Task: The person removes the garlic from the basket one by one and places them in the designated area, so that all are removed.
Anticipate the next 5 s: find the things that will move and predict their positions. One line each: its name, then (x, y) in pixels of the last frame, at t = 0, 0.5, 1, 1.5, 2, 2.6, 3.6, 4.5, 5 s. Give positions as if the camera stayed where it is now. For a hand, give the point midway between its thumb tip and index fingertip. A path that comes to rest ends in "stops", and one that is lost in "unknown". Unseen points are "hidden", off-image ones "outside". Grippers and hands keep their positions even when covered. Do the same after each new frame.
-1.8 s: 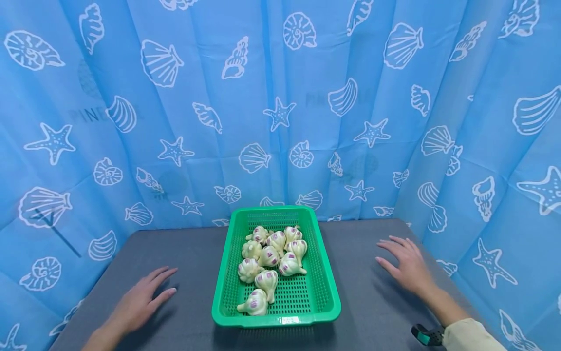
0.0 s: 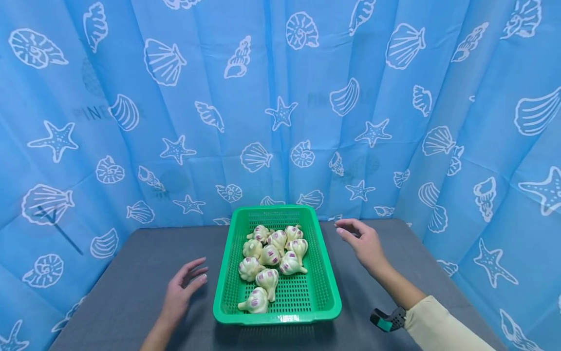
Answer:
left hand: (209, 265) (220, 262) (228, 260) (229, 261) stops
right hand: (342, 227) (324, 216) (304, 209) (290, 210) (280, 218) (270, 235) (271, 255) (272, 255) (272, 250)

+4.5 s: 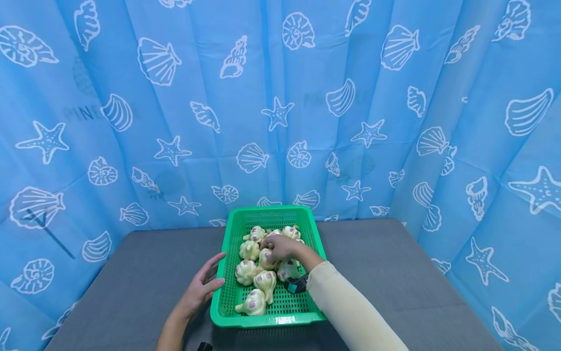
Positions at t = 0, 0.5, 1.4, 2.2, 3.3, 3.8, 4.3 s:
white garlic bulb with purple streaks: (267, 258) (268, 254) (277, 242) (298, 242) (326, 234) (334, 235) (339, 235)
right hand: (269, 256) (269, 251) (281, 240) (302, 239) (334, 232) (341, 232) (347, 232)

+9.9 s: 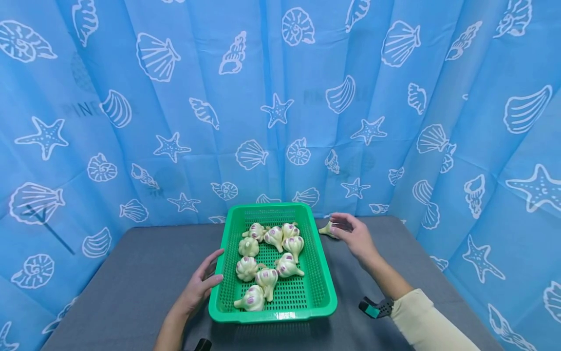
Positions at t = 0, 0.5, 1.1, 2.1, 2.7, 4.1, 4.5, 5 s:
right hand: (336, 222) (321, 214) (297, 212) (276, 230) (273, 246) (282, 267) (283, 264) (284, 257)

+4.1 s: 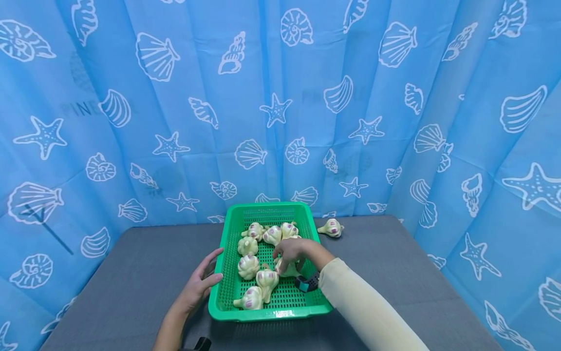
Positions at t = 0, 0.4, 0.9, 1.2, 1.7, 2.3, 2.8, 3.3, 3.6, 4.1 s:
white garlic bulb with purple streaks: (286, 266) (285, 264) (286, 257) (286, 247) (292, 238) (304, 232) (322, 227) (335, 228) (342, 230) (348, 237)
right hand: (281, 266) (282, 263) (283, 256) (285, 245) (291, 235) (305, 226) (326, 218) (341, 221) (349, 223) (355, 229)

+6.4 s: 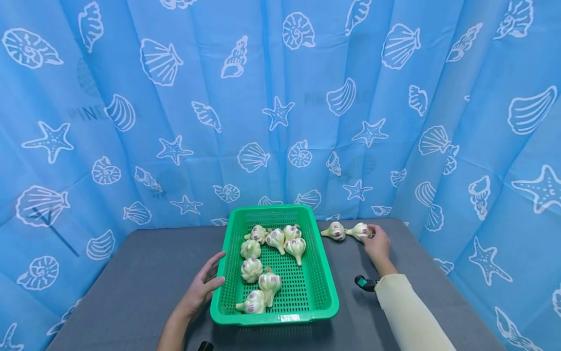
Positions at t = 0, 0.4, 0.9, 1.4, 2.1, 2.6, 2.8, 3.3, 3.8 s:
right hand: (371, 232) (372, 232) (376, 233) (380, 235) (371, 235) (358, 235) (349, 232) (327, 221) (304, 212)

